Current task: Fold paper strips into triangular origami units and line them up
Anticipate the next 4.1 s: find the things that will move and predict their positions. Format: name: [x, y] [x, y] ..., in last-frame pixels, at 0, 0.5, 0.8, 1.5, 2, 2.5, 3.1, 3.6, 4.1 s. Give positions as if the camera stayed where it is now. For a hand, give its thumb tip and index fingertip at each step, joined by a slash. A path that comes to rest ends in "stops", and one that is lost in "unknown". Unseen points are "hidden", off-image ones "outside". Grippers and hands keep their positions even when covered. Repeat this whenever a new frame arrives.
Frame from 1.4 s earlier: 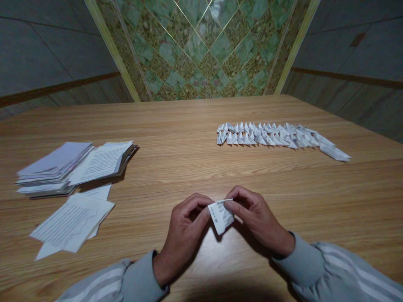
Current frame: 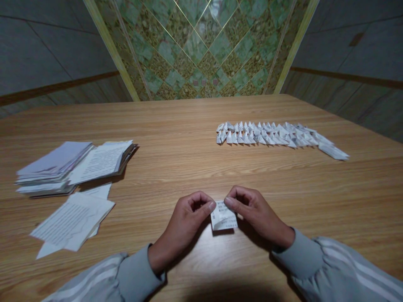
folded printed paper origami piece: [224, 216] [230, 202] [229, 203] [224, 202] [225, 209] [229, 212] [227, 219] [226, 219] [223, 215]
left hand: [218, 203]/[214, 213] [219, 203]/[218, 208] [226, 214]/[215, 201] [217, 206]/[213, 205] [219, 210]/[215, 203] [226, 215]/[224, 209] [224, 212]/[230, 218] [224, 215]/[228, 216] [221, 212]/[224, 214]
right hand: [224, 200]/[229, 211] [230, 188]/[233, 196] [228, 191]/[231, 198] [228, 198]/[228, 195] [224, 205]/[225, 207] [223, 207]/[226, 211] [225, 205]/[225, 209] [226, 202]/[229, 210] [224, 206]/[227, 213]

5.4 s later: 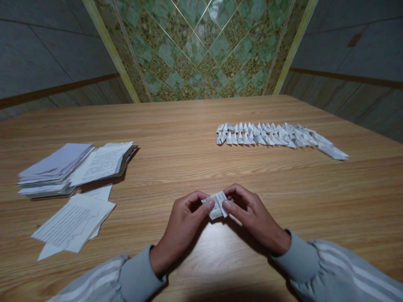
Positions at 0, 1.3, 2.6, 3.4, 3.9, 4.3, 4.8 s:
folded printed paper origami piece: [217, 206] [217, 220] [214, 219] stops
left hand: [217, 204]/[216, 210] [212, 211]/[212, 209] [205, 215]/[201, 221] [207, 229]/[215, 217] [202, 228]/[214, 217] stops
right hand: [222, 203]/[223, 205] [220, 234]/[219, 222] [221, 209]/[225, 214] [220, 211]/[226, 212] [219, 209]/[225, 213] [223, 211]/[227, 209] [226, 229]/[211, 216]

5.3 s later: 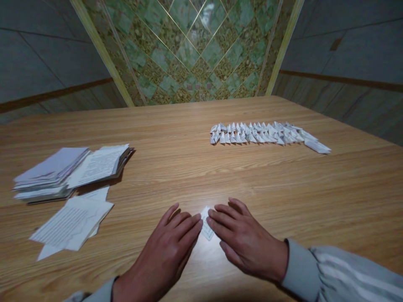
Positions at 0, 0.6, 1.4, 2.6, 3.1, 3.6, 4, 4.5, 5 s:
folded printed paper origami piece: [207, 223] [207, 232] [209, 201] [208, 211] [210, 208] stops
left hand: [197, 234]/[208, 227] [200, 225]/[209, 219] [211, 206]/[204, 196] [205, 220]/[201, 220] [203, 214]/[201, 217] [201, 212]/[198, 216] [201, 213]/[196, 216] [207, 214]/[212, 209] [209, 217]/[211, 211]
right hand: [220, 243]/[205, 222] [217, 197]/[210, 202] [210, 209]/[212, 204] [214, 214]/[214, 218] [217, 215]/[220, 217] [217, 209]/[221, 213] [217, 209]/[221, 211] [216, 211]/[221, 210] [220, 211]/[222, 209]

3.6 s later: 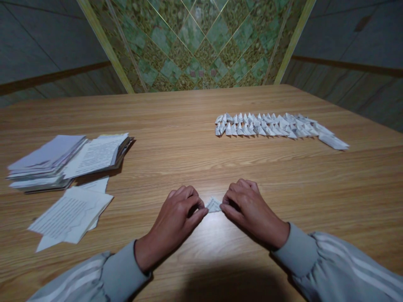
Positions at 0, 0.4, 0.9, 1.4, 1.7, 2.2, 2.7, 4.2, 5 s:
folded printed paper origami piece: [214, 206] [213, 205] [214, 205] [216, 205] [218, 204] [220, 213] [215, 210] [219, 197] [214, 197]
left hand: [205, 209]/[202, 213] [204, 209]/[200, 212] [212, 211]/[217, 205] [213, 214]/[215, 207] [213, 206]/[214, 207] [218, 213]/[220, 219] [212, 206]/[215, 213] [218, 198]/[213, 190] [216, 200]/[209, 189]
right hand: [222, 206]/[226, 210] [222, 206]/[226, 208] [221, 207]/[226, 206] [225, 207]/[227, 206] [218, 207]/[221, 206] [219, 213]/[224, 217] [220, 208]/[223, 212] [224, 199]/[219, 189] [223, 200]/[222, 194]

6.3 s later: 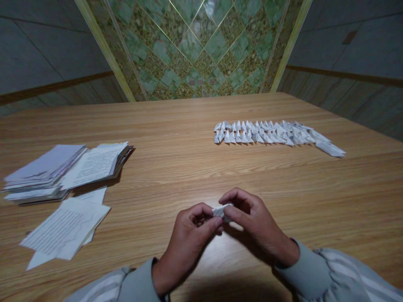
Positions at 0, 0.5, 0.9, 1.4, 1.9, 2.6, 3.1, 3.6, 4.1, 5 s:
folded printed paper origami piece: [221, 212] [224, 210] [226, 213] [221, 209] [221, 212] [220, 216] [220, 215] [219, 209] [217, 199] [215, 206]
left hand: [224, 219]/[220, 225] [226, 216]/[224, 216] [228, 220]/[227, 226] [222, 213]/[214, 219] [223, 215]/[216, 219] [219, 210]/[218, 217] [217, 208]/[215, 217] [210, 199]/[208, 207] [197, 193]/[196, 199] [217, 211]/[208, 199]
right hand: [223, 206]/[222, 207] [224, 200]/[228, 208] [220, 205]/[226, 215] [225, 203]/[227, 209] [225, 200]/[221, 210] [220, 209]/[220, 213] [221, 206]/[223, 214] [226, 197]/[226, 206] [231, 202]/[228, 199] [221, 212]/[224, 215]

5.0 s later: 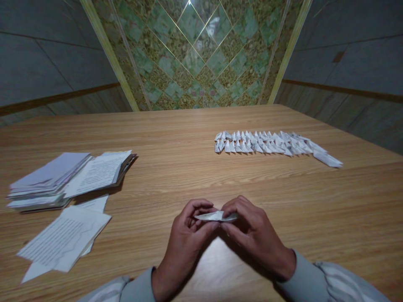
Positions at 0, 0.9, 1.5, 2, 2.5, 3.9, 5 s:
left hand: [219, 221]/[210, 209] [216, 217]/[212, 214] [217, 219]/[213, 211] [218, 218]/[214, 211] [220, 222]/[217, 217] [209, 204]/[212, 210] [222, 215]/[222, 208]
right hand: [223, 222]/[225, 225] [224, 219]/[227, 222] [223, 219]/[225, 220] [222, 217]/[225, 221] [224, 219]/[230, 224] [227, 212]/[228, 221] unknown

